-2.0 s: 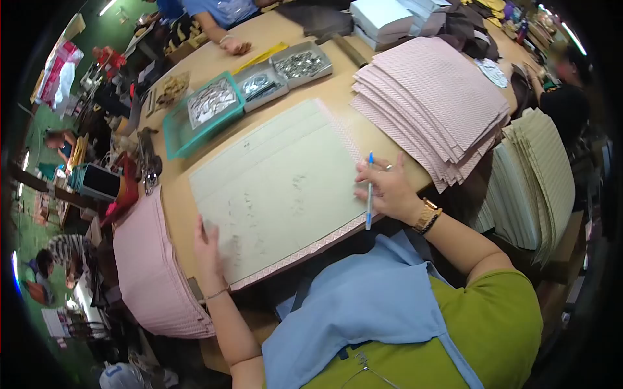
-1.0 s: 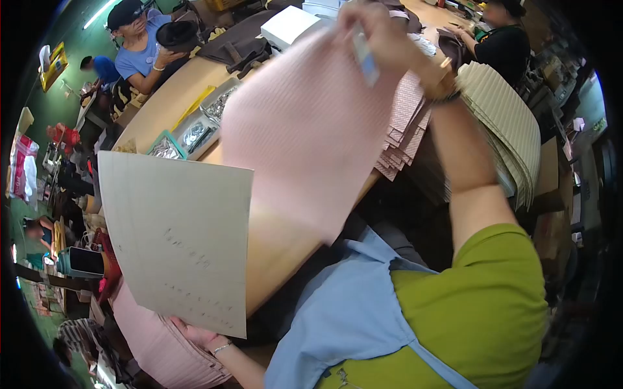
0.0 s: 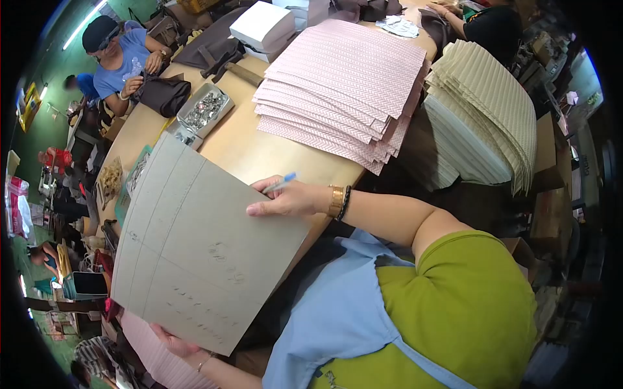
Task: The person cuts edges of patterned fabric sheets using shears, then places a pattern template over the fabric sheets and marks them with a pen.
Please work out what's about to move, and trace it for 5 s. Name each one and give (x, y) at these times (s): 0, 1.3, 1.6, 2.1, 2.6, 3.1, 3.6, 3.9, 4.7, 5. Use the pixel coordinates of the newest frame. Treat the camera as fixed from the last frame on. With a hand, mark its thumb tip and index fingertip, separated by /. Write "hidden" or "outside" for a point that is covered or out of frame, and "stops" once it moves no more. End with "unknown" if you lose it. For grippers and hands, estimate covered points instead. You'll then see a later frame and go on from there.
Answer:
pale green pattern template: (200, 248) (261, 57) (247, 76) (239, 181) (214, 242) (223, 237) (223, 238) (223, 239) stops
blue ballpoint pen: (278, 184) (397, 90) (384, 89) (339, 105) (266, 166) (240, 155) stops
pink patterned fabric sheet: (161, 358) (216, 254) (222, 242) (211, 282) (277, 280) stops
left hand: (151, 325)/(151, 304) (242, 288)/(207, 265) (230, 253)/(197, 236) (173, 247)/(164, 238) (182, 265)/(155, 260) (184, 268)/(157, 259) unknown
right hand: (246, 211)/(238, 205) (349, 57)/(340, 54) (338, 63)/(331, 57) (302, 115)/(297, 113) (256, 184)/(251, 163) (233, 174)/(226, 152) (233, 176)/(228, 155) (232, 174)/(223, 149) (235, 172)/(227, 154) (235, 172)/(228, 154)

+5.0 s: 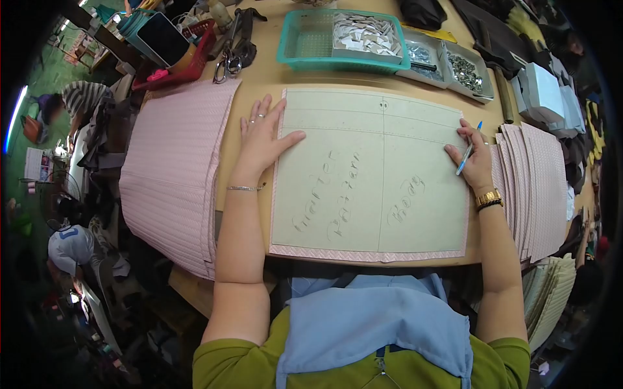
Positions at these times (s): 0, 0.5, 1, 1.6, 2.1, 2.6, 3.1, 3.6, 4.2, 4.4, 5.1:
pale green pattern template: (375, 172) (377, 175) (378, 179) (414, 218) (544, 198) (580, 183) (524, 161) (394, 178) (389, 175) (387, 176) (383, 172)
blue ballpoint pen: (469, 149) (469, 147) (467, 147) (521, 236) (565, 272) (570, 293) (574, 262) (480, 153) (473, 157) (468, 151) (467, 148)
pink patterned fabric sheet: (370, 256) (370, 256) (370, 256) (370, 256) (394, 187) (401, 145) (393, 185) (382, 254) stops
left hand: (303, 136)/(281, 101) (306, 133)/(285, 98) (305, 129)/(284, 96) (300, 142)/(273, 121) (258, 104)/(259, 92) (517, 181)/(541, 179) (322, 186)/(307, 142) (310, 158)/(291, 120) (300, 145)/(285, 114) (299, 148)/(284, 116) (299, 148)/(281, 117)
right hand: (448, 149)/(459, 132) (446, 148)/(462, 123) (446, 147)/(460, 131) (506, 214)/(504, 197) (573, 251)/(572, 246) (586, 272)/(584, 257) (577, 234)/(575, 219) (466, 151)/(477, 135) (454, 158)/(466, 138) (450, 153)/(462, 136) (450, 149)/(460, 132)

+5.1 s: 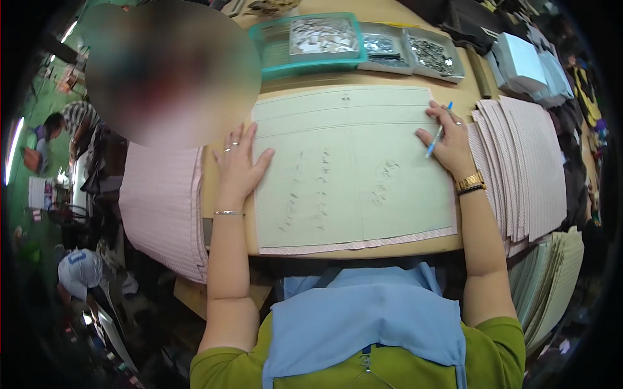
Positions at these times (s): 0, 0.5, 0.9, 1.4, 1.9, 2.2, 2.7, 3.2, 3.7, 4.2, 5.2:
pale green pattern template: (352, 165) (355, 162) (353, 162) (351, 169) (350, 169) (350, 169) (352, 167) (351, 170) (352, 164) (498, 113) (514, 154)
blue ballpoint pen: (439, 129) (437, 132) (441, 140) (444, 136) (443, 134) (441, 133) (440, 133) (444, 133) (462, 136) (572, 206) (480, 220)
large metal shears: (205, 74) (205, 74) (205, 74) (205, 74) (205, 74) (205, 74) (205, 74) (205, 74) (205, 74) (205, 74) (230, 113)
left hand: (270, 153)/(252, 126) (273, 153)/(254, 125) (273, 147)/(255, 120) (272, 151)/(254, 122) (271, 152)/(254, 123) (271, 152)/(254, 123) (272, 150)/(255, 122) (270, 151)/(254, 121) (272, 150)/(255, 122) (225, 97)/(207, 78) (250, 156)/(250, 142)
right hand: (420, 133)/(430, 115) (420, 132)/(430, 110) (421, 138)/(432, 116) (420, 145)/(433, 123) (420, 145)/(432, 121) (420, 143)/(431, 119) (421, 143)/(431, 119) (421, 143)/(433, 122) (435, 130)/(448, 105) (567, 184)/(574, 176) (436, 209)/(436, 179)

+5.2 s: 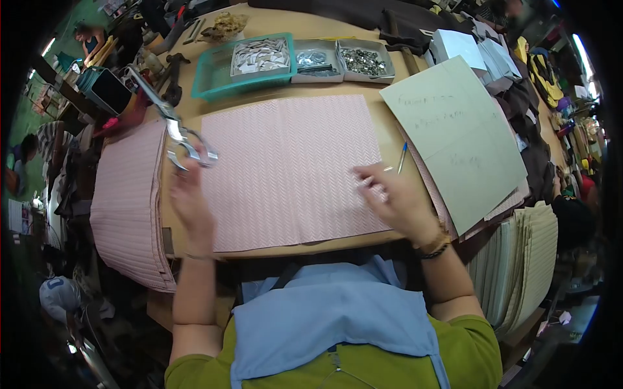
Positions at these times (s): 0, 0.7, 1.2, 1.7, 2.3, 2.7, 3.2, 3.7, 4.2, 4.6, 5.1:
large metal shears: (175, 126) (394, 179) (400, 178) (373, 202) (366, 238) (360, 239) (360, 237) (361, 237) (365, 237) (430, 194) (364, 178)
pink patterned fabric sheet: (292, 170) (292, 170) (280, 174) (242, 192) (252, 209) (267, 215) (272, 217) (272, 216) (270, 215) (286, 198) (276, 179)
left hand: (193, 162)/(193, 151) (362, 256)/(366, 247) (271, 228)/(280, 223) (290, 259)/(282, 209) (267, 286)/(282, 257) (285, 301)/(307, 264) (291, 305)/(319, 270) (290, 305)/(319, 270) (290, 304)/(317, 267) (293, 238)/(293, 176) (281, 183)/(242, 155)
right hand: (362, 195)/(358, 167) (362, 225)/(349, 220) (383, 223)/(379, 219) (376, 242)/(376, 247) (379, 269)/(381, 274) (372, 269)/(373, 276) (369, 265)/(371, 273) (366, 267)/(370, 274) (372, 267)/(374, 275) (418, 232)/(409, 237) (358, 225)/(355, 228)

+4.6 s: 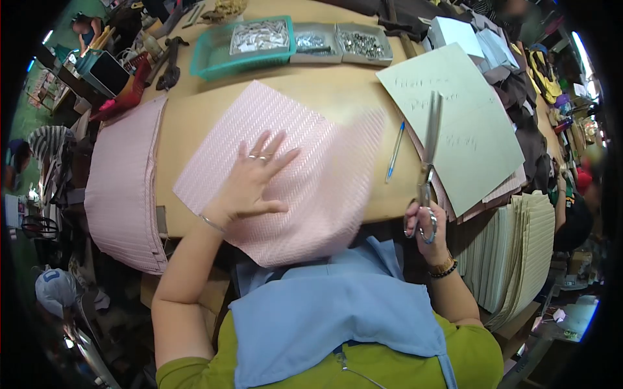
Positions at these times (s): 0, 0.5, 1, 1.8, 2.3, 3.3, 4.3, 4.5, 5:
pale green pattern template: (454, 124) (454, 124) (454, 124) (454, 124) (456, 120) (497, 99) (300, 145) (299, 149) (296, 155)
blue ballpoint pen: (395, 152) (395, 152) (395, 152) (412, 148) (508, 176) (577, 186) (378, 110) (380, 113) (373, 97)
large metal shears: (428, 170) (363, 149) (219, 120) (160, 81) stops
pink patterned fabric sheet: (282, 175) (272, 157) (280, 156) (280, 156) (280, 156) (297, 157) (300, 228) stops
left hand: (290, 213)/(291, 150) (278, 157)/(239, 131) (233, 135)/(234, 122) (146, 83)/(135, 81) (235, 182)/(230, 129) (221, 124)/(211, 108) (216, 121)/(206, 104) stops
right hand: (417, 207)/(408, 214) (357, 196)/(354, 201) (341, 166)/(339, 154) (410, 149)/(408, 141) (506, 161)/(508, 150) (570, 165)/(572, 153) (365, 111)/(375, 96) (366, 116)/(377, 102) (358, 115)/(368, 95)

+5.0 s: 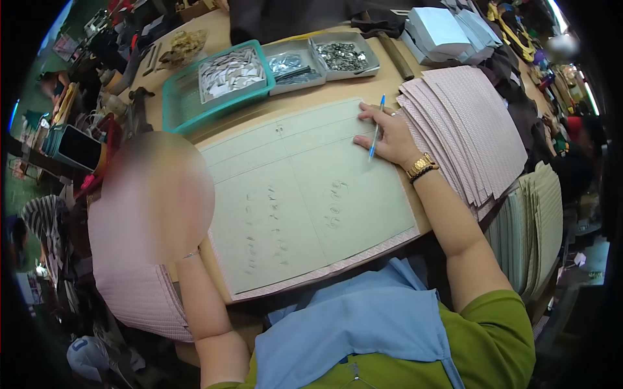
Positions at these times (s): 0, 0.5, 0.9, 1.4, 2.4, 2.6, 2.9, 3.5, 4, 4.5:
blue ballpoint pen: (377, 127) (378, 129) (377, 127) (375, 128) (386, 88) (253, 115) (195, 135) (189, 143) (399, 82) (397, 86)
right hand: (358, 142)/(364, 118) (358, 144)/(365, 121) (358, 142)/(366, 119) (357, 142)/(361, 117) (386, 74)/(359, 74) (241, 113)/(235, 114) (190, 148)/(193, 147) (188, 153)/(194, 152) (377, 80)/(375, 81) (373, 92)/(374, 92)

